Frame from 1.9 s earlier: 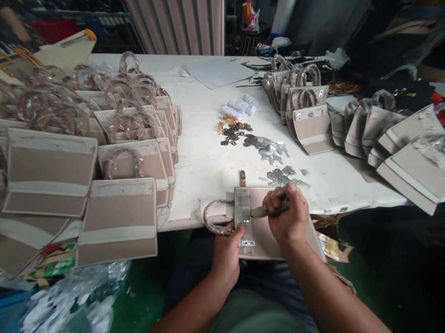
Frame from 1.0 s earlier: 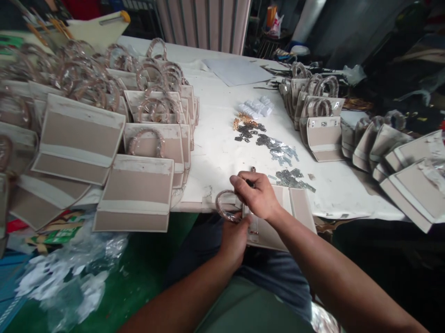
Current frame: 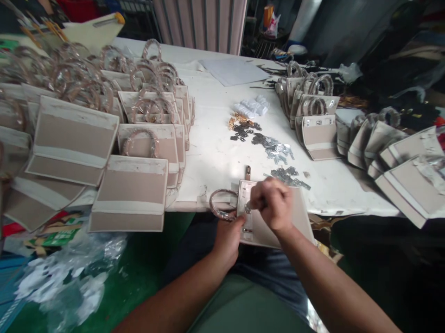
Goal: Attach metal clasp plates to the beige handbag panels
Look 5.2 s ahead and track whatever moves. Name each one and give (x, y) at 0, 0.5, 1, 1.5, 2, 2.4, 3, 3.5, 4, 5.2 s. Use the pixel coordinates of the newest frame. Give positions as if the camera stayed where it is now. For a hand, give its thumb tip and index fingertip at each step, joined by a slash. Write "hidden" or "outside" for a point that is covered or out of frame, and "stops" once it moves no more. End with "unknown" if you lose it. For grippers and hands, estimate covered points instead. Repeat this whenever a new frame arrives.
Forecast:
beige handbag panel with handle: (273, 216) (269, 224) (269, 222) (259, 216) (260, 217) (264, 221) stops
small metal clasp plate: hidden hidden hidden hidden hidden hidden (265, 178) (257, 177) (240, 188) (241, 189)
left hand: (249, 217)/(248, 213) (250, 222)/(246, 218) (238, 219)/(241, 197) (232, 205)/(239, 188) (234, 205)/(240, 189) (234, 208)/(241, 189) (241, 215)/(242, 190) stops
right hand: (261, 183)/(262, 202) (258, 197)/(256, 197) (256, 196)/(253, 198) (251, 202)/(249, 199) (252, 200)/(249, 198) (268, 174)/(266, 177) (265, 178)/(266, 178) (260, 181)/(255, 180) (249, 192)/(241, 194) (248, 191)/(242, 193)

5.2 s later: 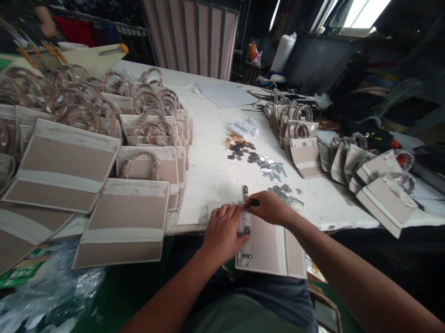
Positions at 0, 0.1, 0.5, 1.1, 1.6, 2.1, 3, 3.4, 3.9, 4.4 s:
left hand: (248, 234)/(245, 207) (248, 234)/(246, 207) (245, 225)/(244, 204) (246, 210)/(249, 210) (247, 210)/(250, 209) (247, 206)/(245, 203) (245, 207)/(245, 206) (245, 206)/(242, 209) (244, 206)/(243, 206) (246, 203)/(243, 202)
right hand: (251, 209)/(245, 211) (250, 209)/(245, 210) (250, 209)/(251, 209) (261, 213)/(254, 211) (259, 211)/(256, 210) (259, 210)/(256, 209) (279, 175)/(279, 194) (258, 173)/(263, 195) (255, 173)/(261, 196) (236, 189)/(249, 203)

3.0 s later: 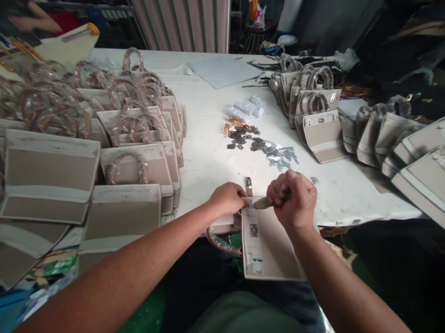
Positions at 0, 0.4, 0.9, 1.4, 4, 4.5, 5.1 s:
beige handbag panel with handle: (275, 240) (276, 242) (275, 240) (274, 243) (328, 134) stops
beige handbag panel with handle: (424, 183) (424, 183) (424, 183) (424, 183) (434, 168) outside (247, 258)
flat metal hand tool: (268, 202) (257, 202) (255, 205) hidden hidden hidden hidden
right hand: (286, 171)/(286, 194) (255, 172)/(263, 200) (250, 173)/(261, 201) (231, 192)/(248, 206) (423, 163)/(440, 165) outside (318, 302)/(292, 255)

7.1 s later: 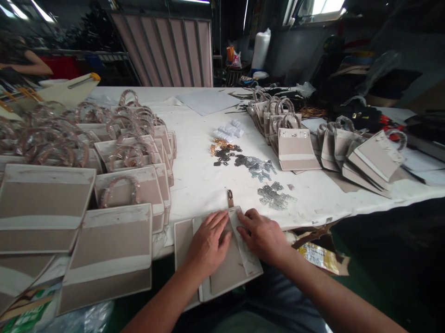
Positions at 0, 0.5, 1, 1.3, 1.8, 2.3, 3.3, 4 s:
beige handbag panel with handle: (218, 256) (217, 252) (216, 252) (214, 247) (216, 255) stops
flat metal hand tool: hidden hidden (284, 226) (282, 227) (278, 227) (274, 227) hidden hidden
small metal clasp plate: hidden hidden hidden hidden (268, 175) (234, 211) stops
left hand: (227, 232)/(234, 215) (226, 230)/(232, 214) (227, 230)/(234, 215) (225, 231)/(232, 215) (228, 234)/(232, 216) (229, 234)/(234, 217) (235, 236)/(235, 217) (235, 238)/(235, 217)
right hand: (242, 227)/(238, 213) (241, 225)/(236, 211) (238, 226)/(235, 215) (264, 180)/(263, 179) (269, 176)/(269, 176) (242, 210)/(236, 212) (244, 227)/(235, 214) (248, 235)/(235, 211)

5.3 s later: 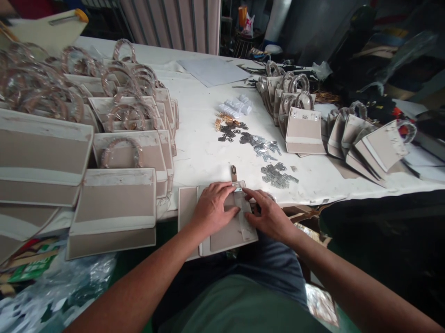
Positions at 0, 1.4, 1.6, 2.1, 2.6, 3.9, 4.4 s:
small metal clasp plate: hidden hidden hidden hidden hidden (275, 163) (240, 207)
right hand: (251, 213)/(242, 191) (250, 212)/(243, 191) (247, 214)/(247, 213) (247, 212)/(249, 216) (246, 213)/(246, 216) (277, 161)/(278, 161) (244, 207)/(241, 208)

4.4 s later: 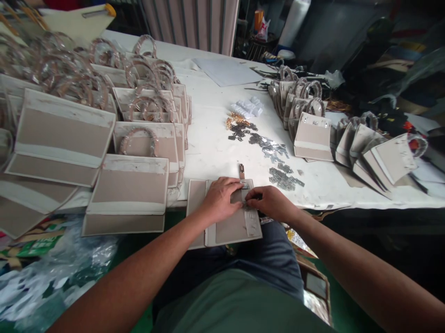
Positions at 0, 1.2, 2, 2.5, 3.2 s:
flat metal hand tool: hidden hidden (279, 189) (262, 173) (259, 172)
right hand: (249, 202)/(246, 204) (251, 202)/(249, 203) (281, 161)/(277, 169) (282, 147)/(278, 160) (267, 150)/(266, 172)

